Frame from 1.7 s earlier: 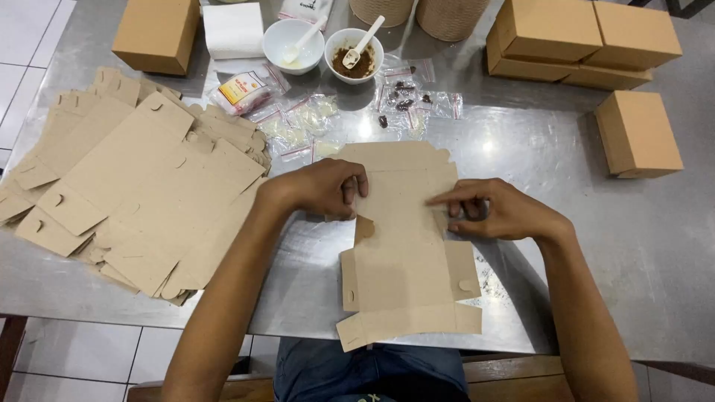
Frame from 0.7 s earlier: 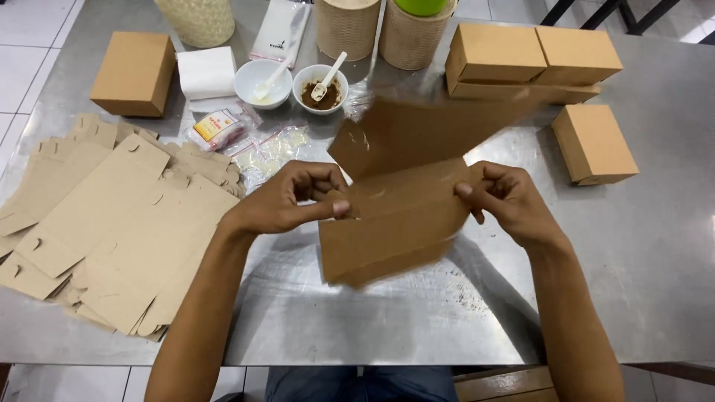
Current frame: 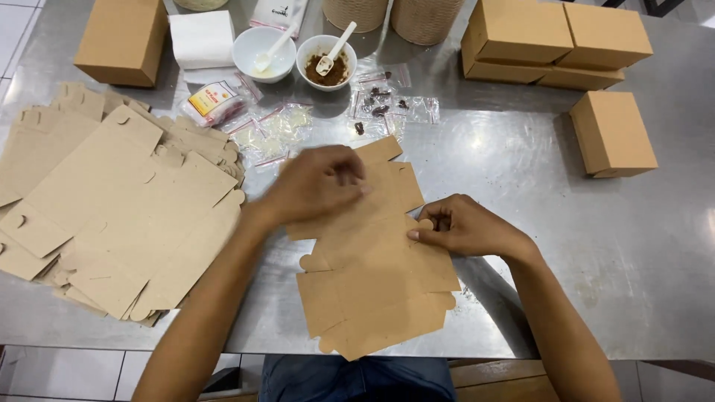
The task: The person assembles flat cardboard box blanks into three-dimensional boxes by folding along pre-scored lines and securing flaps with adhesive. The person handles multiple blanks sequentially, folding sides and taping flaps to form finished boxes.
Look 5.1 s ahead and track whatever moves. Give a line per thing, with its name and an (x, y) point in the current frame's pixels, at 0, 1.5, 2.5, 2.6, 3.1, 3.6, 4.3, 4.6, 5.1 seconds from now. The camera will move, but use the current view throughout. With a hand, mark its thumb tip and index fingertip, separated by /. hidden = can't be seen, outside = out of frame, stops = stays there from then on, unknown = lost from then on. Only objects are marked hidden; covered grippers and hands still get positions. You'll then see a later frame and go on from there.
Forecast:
left hand: (360, 195)/(362, 179) (388, 231)/(386, 218) stops
right hand: (416, 236)/(419, 239) (401, 233)/(397, 170) (402, 232)/(400, 168) (402, 237)/(399, 169) (405, 248)/(398, 171) (404, 229)/(400, 167) (404, 231)/(398, 169) (405, 240)/(398, 170) (406, 231)/(398, 171)

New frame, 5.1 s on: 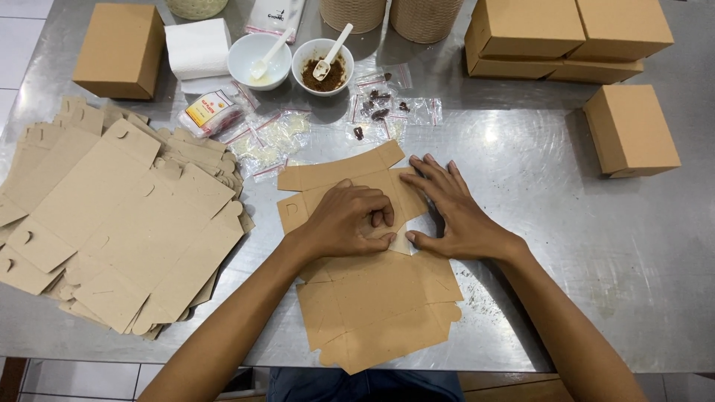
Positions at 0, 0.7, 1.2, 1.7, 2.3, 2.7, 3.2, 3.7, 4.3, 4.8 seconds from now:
left hand: (389, 241)/(386, 227) (389, 241)/(387, 226) (390, 241)/(388, 227) (328, 241)/(332, 224) (311, 294)/(298, 273) (312, 282)/(296, 267) (329, 292)/(323, 269) (309, 248)/(311, 220) (321, 258)/(330, 180) (330, 277)/(339, 192)
right hand: (407, 240)/(399, 178) (406, 236)/(401, 177) (403, 260)/(399, 177) (401, 234)/(399, 176) (392, 240)/(363, 215) (373, 261)/(339, 237) (376, 262)/(338, 245) (375, 262)/(338, 256) stops

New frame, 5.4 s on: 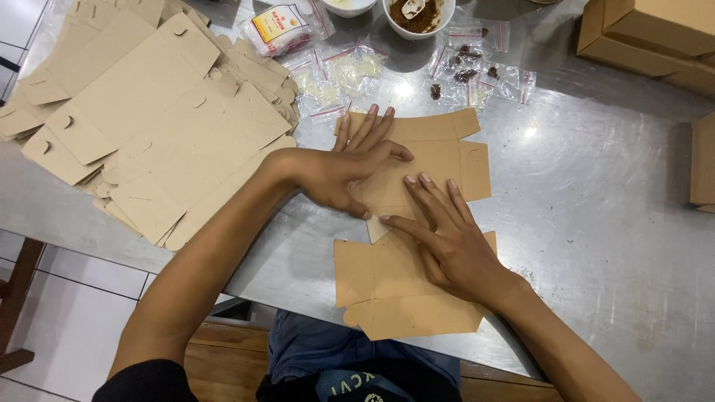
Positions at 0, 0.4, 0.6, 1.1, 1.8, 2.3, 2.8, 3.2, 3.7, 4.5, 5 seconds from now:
left hand: (369, 226)/(406, 160) (369, 226)/(407, 159) (370, 231)/(409, 157) (371, 247)/(411, 149) (367, 221)/(410, 140) (366, 218)/(414, 141) (369, 228)/(408, 144) (373, 242)/(411, 145) (374, 248)/(410, 144) (364, 217)/(413, 147) (369, 227)/(414, 146)

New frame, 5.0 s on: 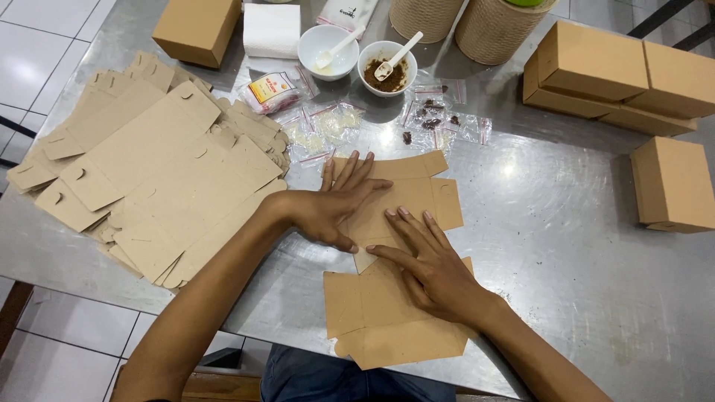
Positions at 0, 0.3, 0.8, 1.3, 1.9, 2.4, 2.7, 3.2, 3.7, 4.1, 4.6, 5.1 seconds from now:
flat brown cardboard box blank: (394, 257) (394, 257) (399, 258) (415, 268) (419, 259) (395, 250) (394, 256) (388, 262) (388, 267) (392, 265) stops
left hand: (355, 258)/(391, 184) (359, 270)/(390, 184) (355, 276)/(380, 246) (362, 284)/(360, 283) (338, 249)/(324, 209) (344, 233)/(317, 185) (365, 250)/(337, 194) (406, 239)/(439, 205) (424, 271)/(428, 202) (423, 251)/(439, 208) (426, 243)/(440, 205) (424, 241)/(436, 205)
right hand: (406, 265)/(369, 249) (406, 265)/(371, 251) (461, 262)/(424, 239) (476, 257)/(475, 256) (493, 247)/(477, 223) (447, 247)/(452, 245) (442, 259)/(443, 246) (432, 251)/(433, 243) (441, 231)/(439, 203) (421, 246)/(425, 178) (429, 240)/(437, 176) (439, 213)/(437, 175)

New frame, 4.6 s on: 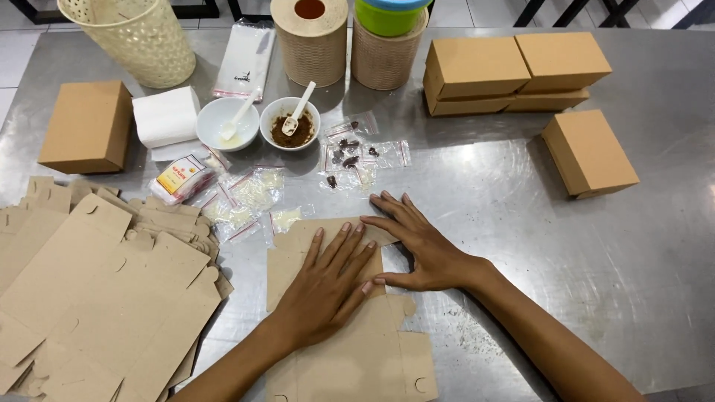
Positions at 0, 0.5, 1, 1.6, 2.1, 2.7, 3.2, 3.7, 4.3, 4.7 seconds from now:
right hand: (375, 282)/(362, 218) (378, 251)/(364, 216) (372, 280)/(364, 209) (368, 288)/(363, 206) (373, 251)/(364, 211) (374, 275)/(366, 208) (375, 301)/(364, 211) (372, 284)/(364, 210) (372, 255)/(367, 205) (371, 282)/(366, 208)

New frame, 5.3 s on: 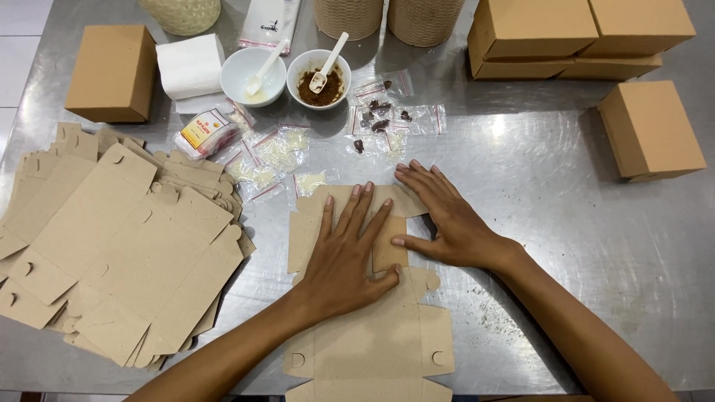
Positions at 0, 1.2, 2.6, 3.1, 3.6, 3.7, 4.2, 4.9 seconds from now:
left hand: (397, 271)/(392, 203) (292, 251)/(286, 216) (322, 230)/(326, 212) (325, 253)/(327, 216) (325, 275)/(329, 220) (324, 273)/(329, 220) (323, 248)/(329, 214) (324, 228)/(327, 204)
right hand: (394, 244)/(392, 176) (395, 256)/(381, 212) (368, 286)/(342, 258) stops

